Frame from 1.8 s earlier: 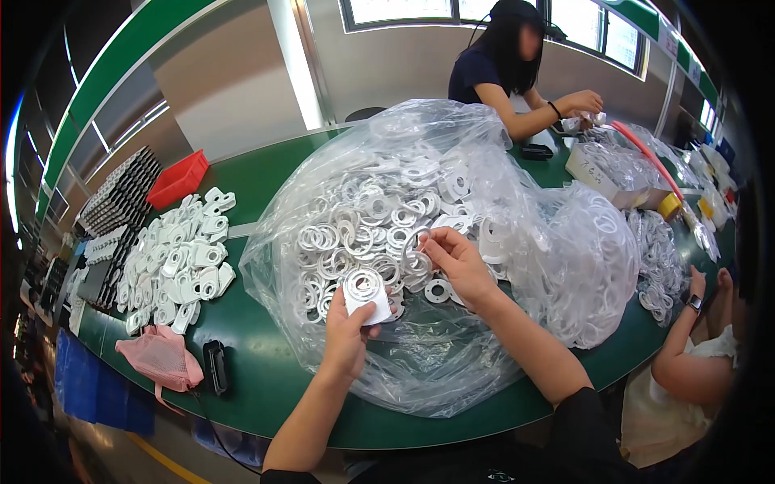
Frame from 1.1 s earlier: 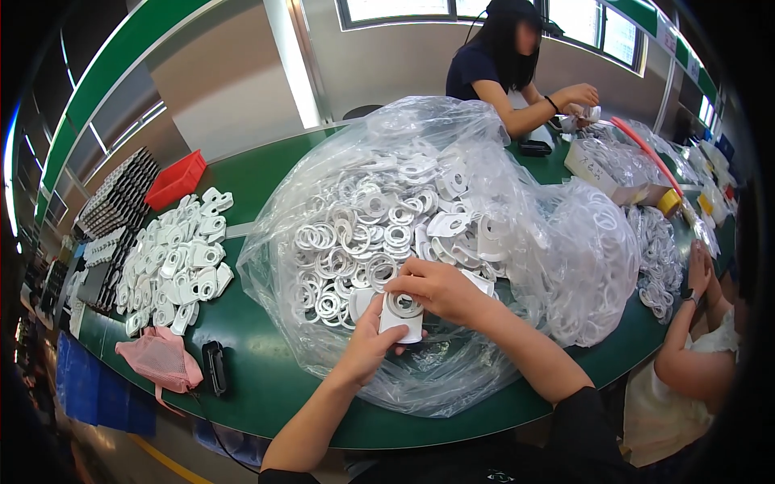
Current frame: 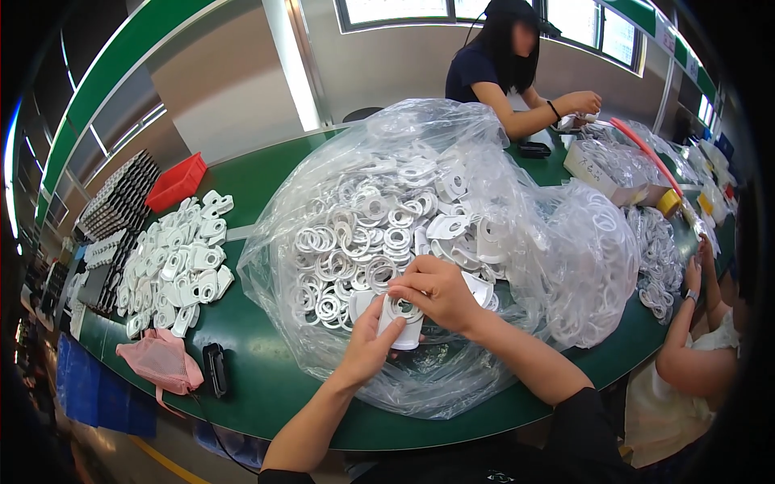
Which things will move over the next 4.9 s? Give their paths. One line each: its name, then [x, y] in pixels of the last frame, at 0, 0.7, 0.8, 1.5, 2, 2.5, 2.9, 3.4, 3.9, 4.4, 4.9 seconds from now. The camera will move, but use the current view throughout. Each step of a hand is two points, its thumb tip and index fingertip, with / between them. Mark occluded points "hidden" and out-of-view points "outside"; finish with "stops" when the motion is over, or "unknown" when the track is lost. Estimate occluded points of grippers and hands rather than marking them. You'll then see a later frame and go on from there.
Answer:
white plastic plate with round hole: [401, 322] [405, 335] [400, 323] [402, 322] [396, 301] [362, 296] hidden hidden hidden hidden hidden
thin white plastic ring: [406, 307] [409, 321] [400, 308] [398, 319] [393, 295] [353, 284] hidden hidden hidden hidden hidden
white plastic plate with round hole: hidden hidden hidden hidden hidden [375, 311] [375, 311] [377, 307] [375, 311] [357, 310] [381, 306]
thin white plastic ring: hidden hidden hidden hidden hidden hidden hidden hidden hidden [411, 312] [395, 278]
left hand: [404, 321]/[404, 295] [390, 311]/[397, 315] [378, 304]/[391, 307] [384, 306]/[384, 312] [398, 316]/[381, 283] [350, 303]/[339, 272] [269, 275]/[255, 264] [378, 321]/[367, 294] [353, 292]/[370, 294] [343, 285]/[360, 296] [383, 314]/[381, 289]
right hand: [398, 293]/[394, 287] [400, 307]/[403, 302] [398, 289]/[394, 286] [400, 303]/[395, 298] [397, 285]/[402, 287] [418, 278]/[420, 277] [448, 297]/[452, 276] [419, 297]/[425, 281] [398, 303]/[403, 294] [410, 304]/[406, 297] [413, 279]/[413, 272]

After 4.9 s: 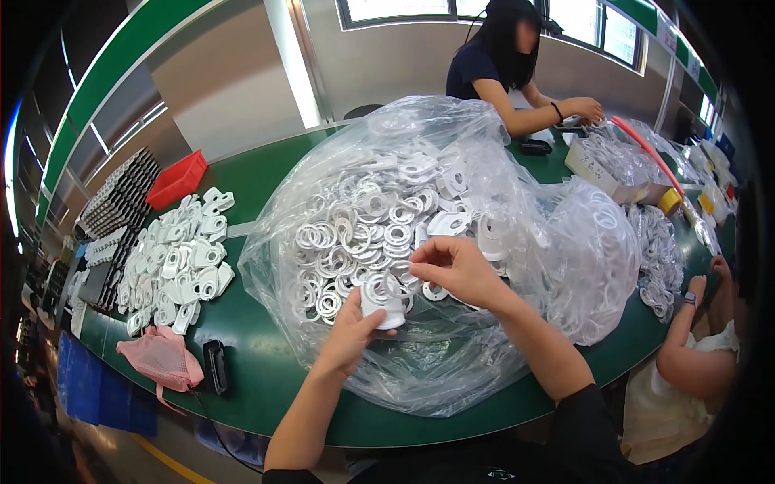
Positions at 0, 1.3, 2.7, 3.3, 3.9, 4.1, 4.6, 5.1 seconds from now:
white plastic plate with round hole: [383, 302] [410, 324] [426, 316] [423, 323] [388, 296] [395, 301] hidden hidden
thin white plastic ring: [397, 275] [418, 314] [422, 312] [413, 318] [388, 284] [398, 291] hidden hidden
left hand: [385, 310]/[382, 286] [412, 330]/[410, 300] [409, 309]/[421, 314] [404, 306]/[401, 314] [401, 308]/[374, 279] [404, 316]/[383, 281] [200, 241]/[191, 245] [389, 302]/[384, 296]
right hand: [415, 275]/[415, 268] [418, 300]/[415, 297] [418, 301]/[406, 298] [408, 302]/[411, 303] [403, 276]/[406, 278] [396, 299]/[409, 288] [458, 240]/[452, 223] [461, 220]/[460, 208]

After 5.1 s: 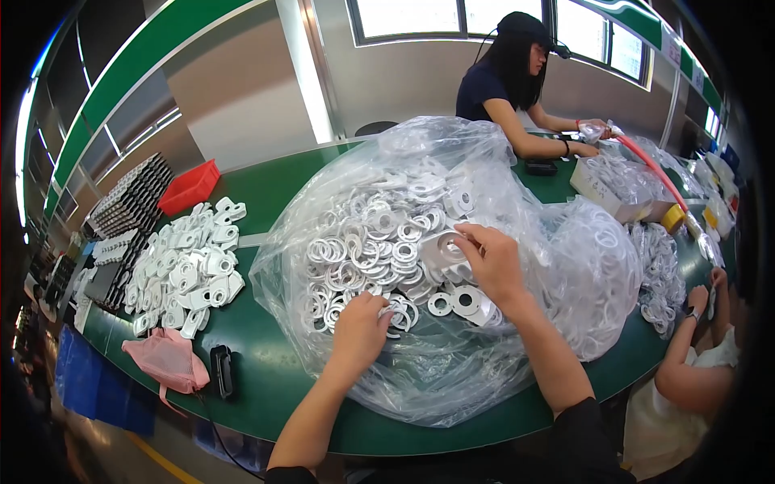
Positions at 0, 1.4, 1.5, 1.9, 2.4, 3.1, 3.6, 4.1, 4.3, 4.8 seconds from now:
white plastic plate with round hole: [443, 250] [411, 289] [411, 289] [403, 293] [342, 306] [399, 314] [403, 319] [407, 328] [409, 335] [397, 306]
small white plastic ring: hidden [367, 291] [367, 291] [364, 282] [341, 292] [398, 302] [403, 308] [413, 315] [413, 323] [389, 294]
thin white plastic ring: hidden hidden hidden hidden [382, 327] [397, 301] [404, 305] [413, 314] [413, 322] [388, 294]
left hand: [393, 316]/[388, 310] [366, 303]/[360, 291] [368, 307]/[363, 293] [370, 295]/[369, 293] [334, 282]/[343, 279] [393, 324]/[399, 297] [400, 325]/[406, 300] [409, 326]/[412, 312] [400, 317]/[405, 325] [382, 306]/[393, 303]
right hand: [464, 239]/[463, 227] [421, 284]/[418, 271] [420, 284]/[417, 271] [414, 286]/[411, 274] [394, 324]/[380, 305] [410, 286]/[410, 287] [409, 294]/[414, 294] [411, 301]/[409, 299] [410, 307]/[412, 305] [408, 288]/[402, 289]

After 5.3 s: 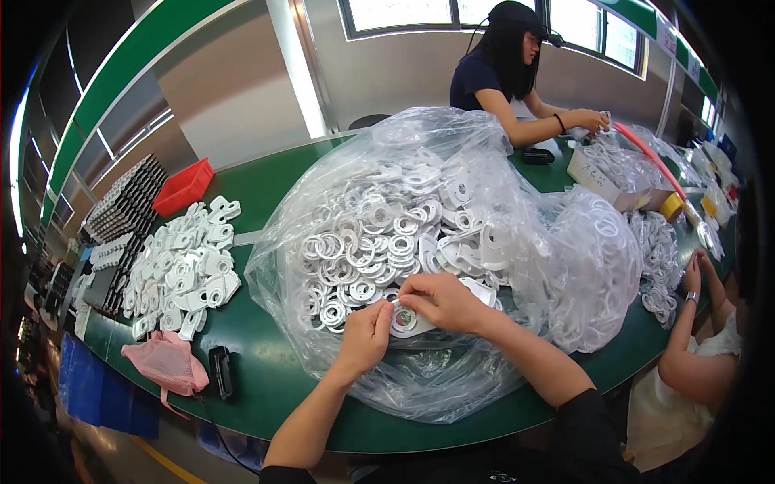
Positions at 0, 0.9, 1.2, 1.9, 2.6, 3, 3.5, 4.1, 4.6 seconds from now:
white plastic plate with round hole: [409, 321] [404, 322] [322, 276] hidden hidden hidden hidden hidden hidden
white plastic plate with round hole: [481, 294] [481, 294] [477, 296] [470, 299] [407, 314] [372, 291] [310, 287] [337, 289] [370, 297]
small white plastic ring: hidden hidden hidden [364, 291] [389, 303] [355, 286] [300, 281] [333, 280] [367, 285]
thin white plastic ring: hidden hidden hidden hidden hidden hidden [371, 298] [391, 303] [393, 276]
left hand: [391, 306]/[393, 319] [409, 331]/[403, 293] [302, 277]/[295, 259] [375, 305]/[367, 300] [387, 298]/[393, 292] [347, 287]/[359, 287] [282, 280]/[308, 264] [335, 286]/[344, 271] [371, 311]/[375, 283]
right hand: [407, 304]/[405, 299] [413, 320]/[403, 298] [425, 292]/[413, 277] [469, 306]/[473, 281] [393, 307]/[385, 313] [432, 274]/[429, 269] [393, 310]/[386, 299] [400, 291]/[401, 285] [409, 281]/[409, 273]

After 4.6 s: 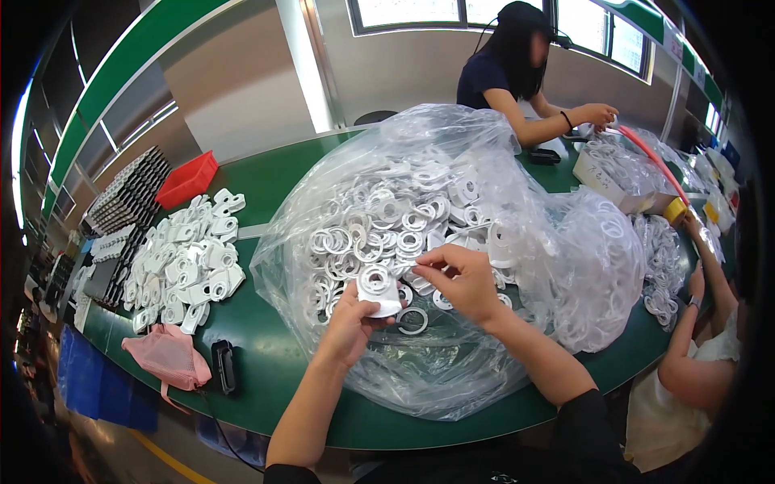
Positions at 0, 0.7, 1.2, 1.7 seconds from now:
white plastic plate with round hole: [379, 292] [389, 299] [407, 318] [410, 333]
small white plastic ring: [375, 280] [388, 287] [415, 306] [416, 321]
thin white plastic ring: [402, 271] [388, 285] [415, 305] [416, 321]
left hand: [378, 306]/[383, 277] [386, 297]/[392, 284] [412, 314]/[414, 293] [402, 304]/[398, 316]
right hand: [418, 277]/[419, 268] [414, 309]/[401, 301] [415, 286]/[410, 279] [411, 303]/[415, 298]

